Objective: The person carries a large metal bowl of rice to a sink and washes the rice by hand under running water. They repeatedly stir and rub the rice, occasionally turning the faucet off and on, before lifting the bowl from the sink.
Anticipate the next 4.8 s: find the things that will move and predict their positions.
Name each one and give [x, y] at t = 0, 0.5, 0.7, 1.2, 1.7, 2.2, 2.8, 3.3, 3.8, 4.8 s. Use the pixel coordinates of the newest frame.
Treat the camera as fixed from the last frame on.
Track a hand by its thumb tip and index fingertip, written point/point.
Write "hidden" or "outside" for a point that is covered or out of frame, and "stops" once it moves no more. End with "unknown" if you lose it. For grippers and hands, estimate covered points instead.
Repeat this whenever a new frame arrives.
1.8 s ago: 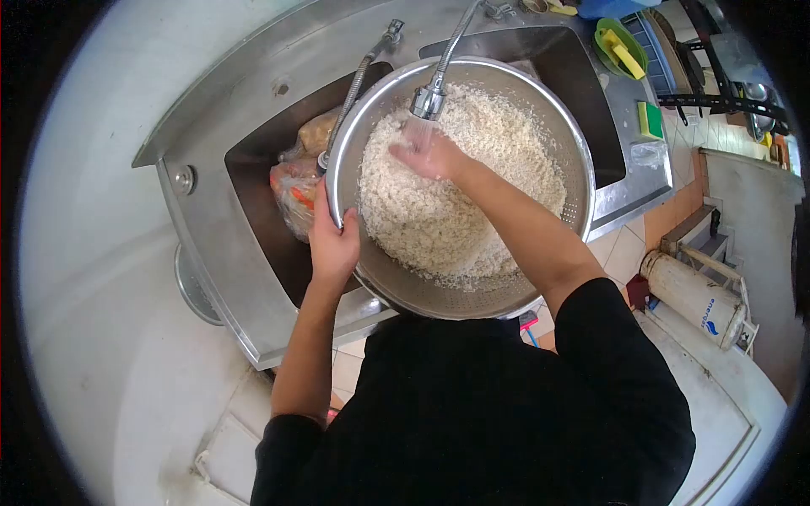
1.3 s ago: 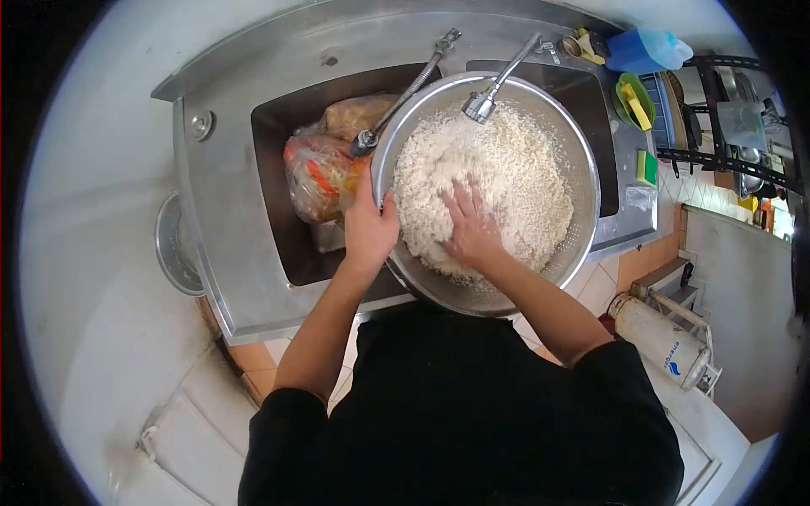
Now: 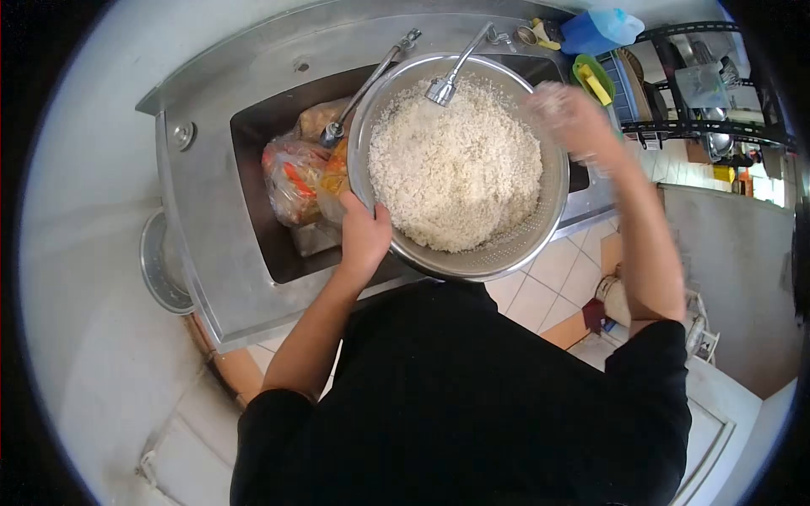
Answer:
large metal colander of rice: [457, 167] [454, 174] [452, 175] [458, 177] [468, 169] [468, 156] [470, 159] [455, 159] [456, 182] [451, 186]
left hand: [379, 202]/[357, 195] [378, 207]/[356, 197] [374, 199]/[350, 191] [381, 206]/[359, 200] [376, 149]/[347, 127] [373, 160]/[351, 126] [381, 192]/[351, 163] [360, 159]/[334, 143] [376, 233]/[363, 227] [362, 211]/[337, 182]
right hand: [528, 107]/[529, 101] [515, 152]/[530, 128] [475, 184]/[479, 161] [574, 121]/[566, 119] [518, 184]/[538, 182] [492, 108]/[501, 106] [504, 185]/[523, 190] [470, 141]/[480, 127] [457, 154]/[465, 138] [400, 182]/[414, 146]

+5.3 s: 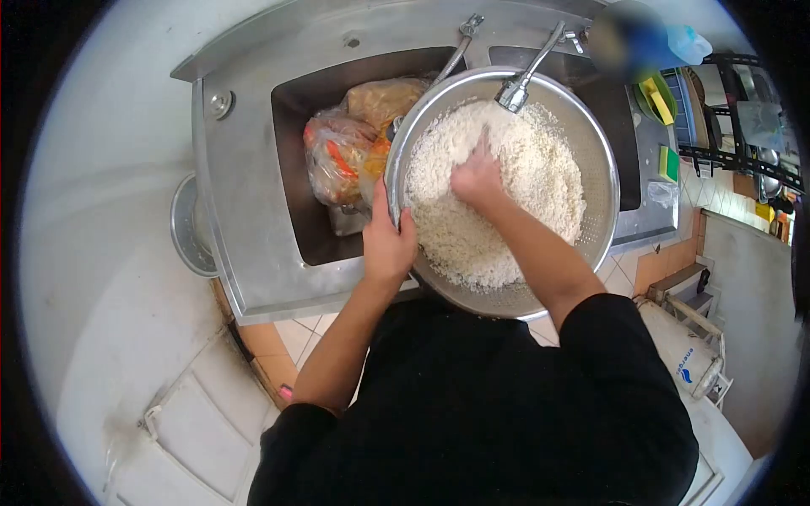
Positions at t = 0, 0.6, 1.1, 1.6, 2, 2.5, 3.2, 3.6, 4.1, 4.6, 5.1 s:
left hand: [405, 210]/[376, 174] [406, 211]/[376, 173] [405, 211]/[376, 176] [404, 211]/[376, 177] [411, 228]/[380, 202] [408, 208]/[397, 202] [397, 191]/[392, 188] [399, 203]/[391, 199] [406, 211]/[390, 203] stops
right hand: [451, 169]/[466, 152] [462, 188]/[467, 168] [485, 229]/[477, 187] [492, 246]/[488, 215] [507, 220]/[501, 207] [496, 208]/[512, 207] [527, 231]/[534, 209] [529, 220]/[506, 213] [648, 169]/[624, 160] [531, 198]/[537, 184] [584, 182]/[583, 187]

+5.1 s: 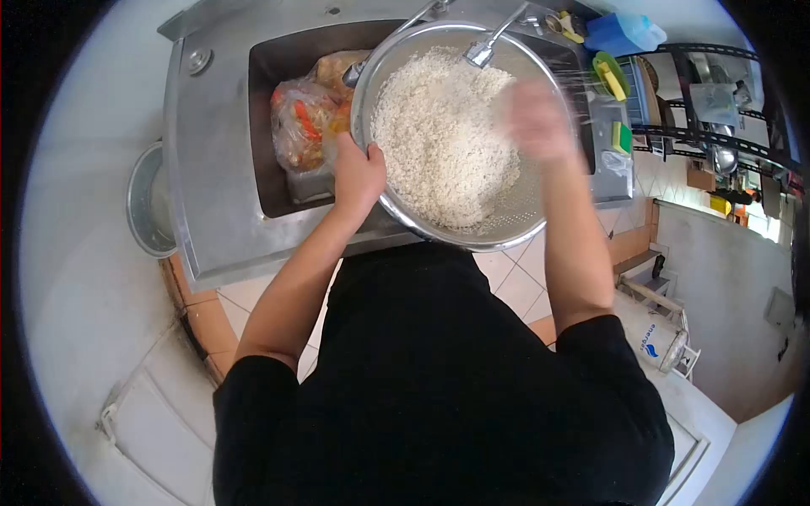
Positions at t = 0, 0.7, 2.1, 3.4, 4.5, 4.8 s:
left hand: [372, 144]/[355, 139] [370, 141]/[358, 138] [375, 146]/[364, 145] [375, 144]/[348, 148] [371, 166]/[351, 156] [369, 169]/[352, 156]
right hand: [544, 106]/[544, 112] [515, 163]/[521, 144] [472, 166]/[470, 139] [511, 82]/[502, 85] [378, 94]/[377, 75] [444, 203]/[422, 193]

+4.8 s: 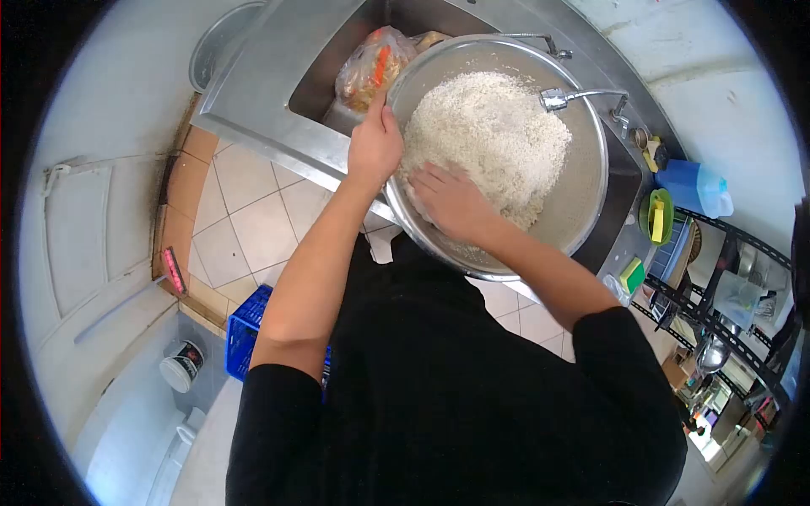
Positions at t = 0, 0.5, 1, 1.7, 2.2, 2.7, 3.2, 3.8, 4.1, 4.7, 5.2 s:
large metal colander of rice: [494, 157] [497, 169] [498, 168] [504, 161] [509, 163] [526, 168] [509, 145] [504, 146] [504, 146] [497, 155] [506, 167]
left hand: [388, 108]/[385, 94] [393, 108]/[384, 94] [393, 113]/[383, 101] [397, 115]/[385, 99] [407, 127]/[384, 100] [450, 79]/[444, 50] [516, 57]/[520, 46] [520, 63]/[519, 53] stops
right hand: [430, 193]/[419, 169] [438, 225]/[422, 200] [446, 224]/[441, 203] [460, 218]/[462, 196] [451, 204]/[458, 198] [470, 216]/[470, 202] [512, 104]/[521, 112] [471, 104]/[493, 107] [485, 93]/[490, 94] [529, 150]/[547, 153] [523, 201]/[525, 196]

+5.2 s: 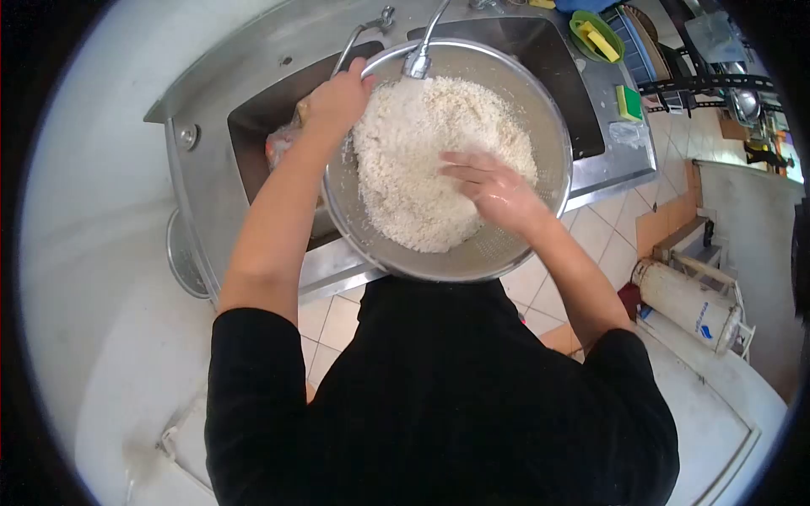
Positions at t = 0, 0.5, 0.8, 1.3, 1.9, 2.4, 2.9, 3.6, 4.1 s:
large metal colander of rice: [447, 159] [464, 162] [472, 161] [461, 163] [425, 161] [426, 157] [428, 157] [432, 161] [433, 162]
chrome gooseneck faucet with spray head: [427, 35] [427, 35] [427, 35] [427, 35] [427, 35] [427, 35] [427, 35] [430, 37] outside
left hand: [370, 80]/[360, 69] [434, 163]/[430, 148] [429, 153]/[447, 119] [352, 196]/[321, 181] [331, 158]/[329, 161] [328, 147]/[328, 150] [275, 207]/[274, 191] [348, 190]/[321, 163] [342, 188]/[317, 168]
right hand: [479, 179]/[477, 172] [564, 162]/[575, 144] [555, 170]/[571, 146] [479, 126]/[477, 98] [382, 151]/[382, 134] [385, 206]/[382, 195] [440, 171]/[450, 155] [411, 55]/[421, 67] [438, 6]/outside

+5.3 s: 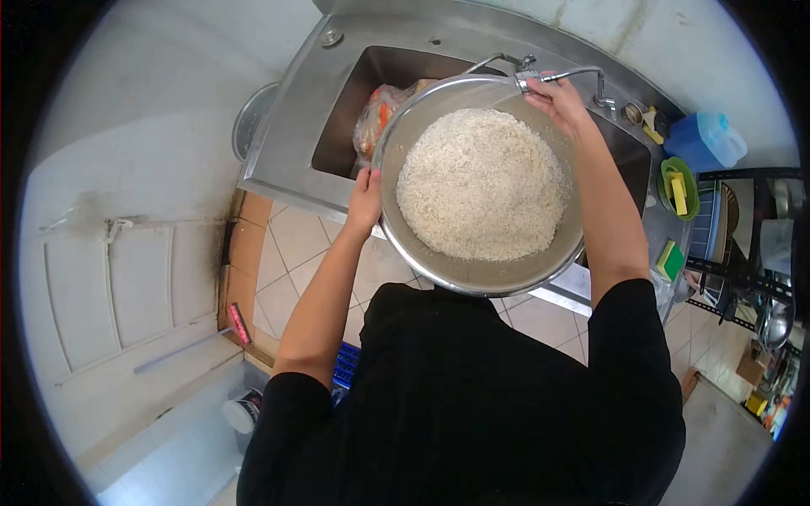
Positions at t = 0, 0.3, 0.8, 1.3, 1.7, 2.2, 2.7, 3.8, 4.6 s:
chrome gooseneck faucet with spray head: [557, 76] [561, 83] [596, 66] [618, 77] [600, 75] [610, 109] [605, 124] hidden [613, 97]
left hand: [377, 170]/[379, 167] [389, 172]/[373, 167] [414, 197]/[413, 172] [484, 171]/[488, 160] [529, 153]/[528, 128] [564, 170]/[559, 157] [570, 223]/[567, 214] [386, 150]/[389, 151] [430, 184]/[422, 181]
right hand: [530, 80]/[537, 74] [539, 87]/[541, 81] [571, 79]/[582, 70] [603, 91]/[605, 79] [586, 88]/[589, 76] [601, 131]/[598, 111] [600, 152]/[592, 133] [520, 88]/[517, 88] [600, 117]/[602, 102]

